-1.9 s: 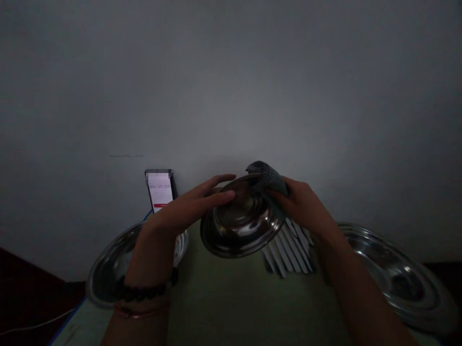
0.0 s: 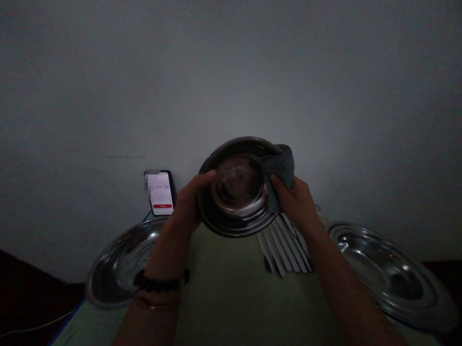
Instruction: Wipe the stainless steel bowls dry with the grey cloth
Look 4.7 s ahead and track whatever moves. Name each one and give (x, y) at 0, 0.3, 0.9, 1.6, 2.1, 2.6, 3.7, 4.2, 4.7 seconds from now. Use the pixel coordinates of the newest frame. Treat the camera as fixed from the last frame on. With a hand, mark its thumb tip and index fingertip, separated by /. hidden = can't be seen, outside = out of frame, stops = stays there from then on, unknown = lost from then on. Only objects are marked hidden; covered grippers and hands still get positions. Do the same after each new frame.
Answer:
small stainless steel bowl: (239, 186) (247, 172) (240, 205) (240, 175) (259, 169) hidden (268, 194) (265, 189) (237, 178)
grey cloth: (279, 174) (285, 176) (269, 176) (254, 186) (252, 189) (250, 193) (248, 187) (245, 192) (244, 198)
left hand: (216, 171)/(226, 181) (222, 174)/(231, 167) (225, 177)/(234, 174) (219, 160)/(224, 158) (267, 175)/(248, 156) unknown
right hand: (272, 175)/(272, 186) (277, 175)/(266, 184) (267, 185)/(267, 187) (248, 192)/(259, 174) unknown

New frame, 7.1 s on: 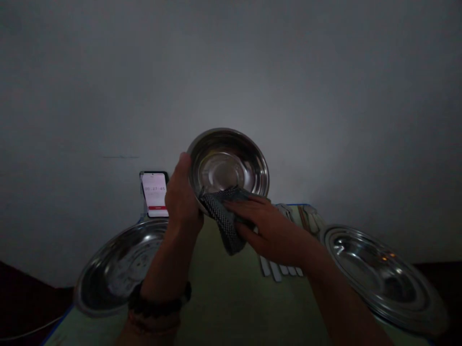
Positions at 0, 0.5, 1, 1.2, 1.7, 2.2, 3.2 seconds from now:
small stainless steel bowl: (228, 174) (217, 166) (246, 191) (248, 214) (245, 213) (231, 197) hidden
grey cloth: (230, 214) (253, 183) (271, 186) (274, 185) (268, 182) (260, 183) (288, 254)
left hand: (185, 153)/(200, 159) (175, 156)/(183, 151) (222, 158)/(236, 163) (236, 173)/(249, 182) (227, 171)/(235, 183) (202, 163)/(211, 173) unknown
right hand: (236, 223)/(220, 205) (250, 190)/(249, 180) (263, 186)/(269, 183) (266, 186)/(274, 174) (271, 182)/(282, 155) (264, 199)/(260, 173) (280, 231)/(273, 225)

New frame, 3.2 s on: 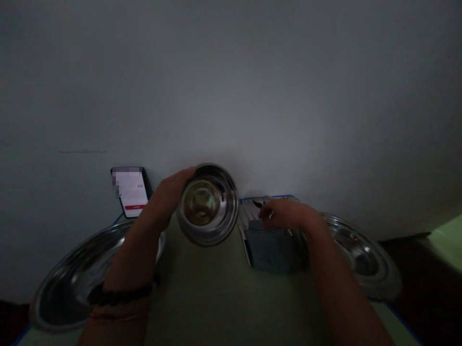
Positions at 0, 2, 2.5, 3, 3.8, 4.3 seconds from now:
grey cloth: (273, 245) (264, 232) (259, 225) (259, 226) (257, 220) (256, 219)
right hand: (265, 223)/(258, 218) (267, 222)/(266, 225) (261, 218)/(259, 211) (261, 225)/(260, 215) (262, 210)/(264, 205) (262, 208)/(265, 203)

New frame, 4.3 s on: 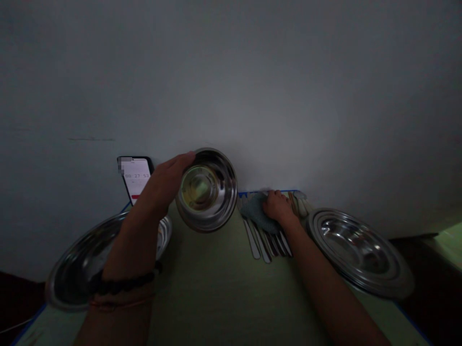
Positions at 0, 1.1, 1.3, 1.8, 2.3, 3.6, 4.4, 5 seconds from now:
small stainless steel bowl: (206, 189) (213, 196) (215, 198) (225, 188) (231, 224) (225, 226) (228, 237) (226, 239)
grey cloth: (259, 211) (258, 189) (246, 191) (241, 173) (244, 177) (232, 180) (220, 191) (228, 187)
right hand: (266, 201)/(270, 197) (266, 172)/(261, 169) (256, 174)/(265, 162) (241, 181)/(254, 165) (247, 183)/(249, 180) (235, 188)/(235, 167) (235, 189)/(217, 175) (230, 188)/(223, 177)

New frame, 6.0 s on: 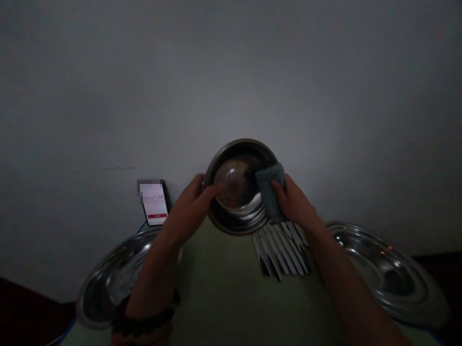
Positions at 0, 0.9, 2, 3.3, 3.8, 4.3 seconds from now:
small stainless steel bowl: (240, 186) (241, 211) (237, 193) hidden (240, 222) (246, 172)
grey cloth: (271, 189) (271, 180) (276, 182) (278, 187) (276, 195) (289, 176)
left hand: (226, 182)/(223, 180) (224, 191)/(226, 200) (223, 179)/(228, 164) unknown
right hand: (271, 180)/(272, 185) (273, 176)/(279, 184) (275, 176)/(279, 180) (275, 173)/(283, 177) (264, 184)/(281, 182) (292, 164)/(294, 170)

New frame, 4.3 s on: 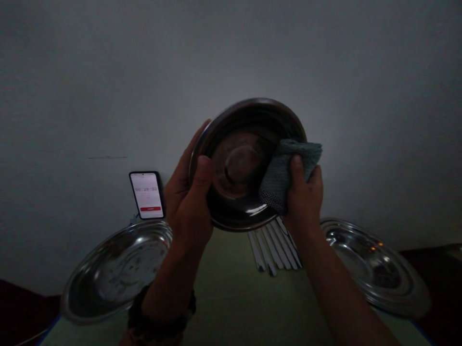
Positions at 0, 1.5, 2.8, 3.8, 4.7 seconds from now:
small stainless steel bowl: (248, 164) (230, 173) hidden hidden (232, 171)
grey cloth: (289, 172) (270, 181) (267, 180) (270, 183) (258, 178)
left hand: (209, 154)/(215, 129) (191, 164)/(196, 141) unknown
right hand: (292, 159)/(293, 166) (270, 169)/(277, 170) (272, 169)/(279, 172) (268, 169)/(273, 172) (259, 179)/(271, 159)

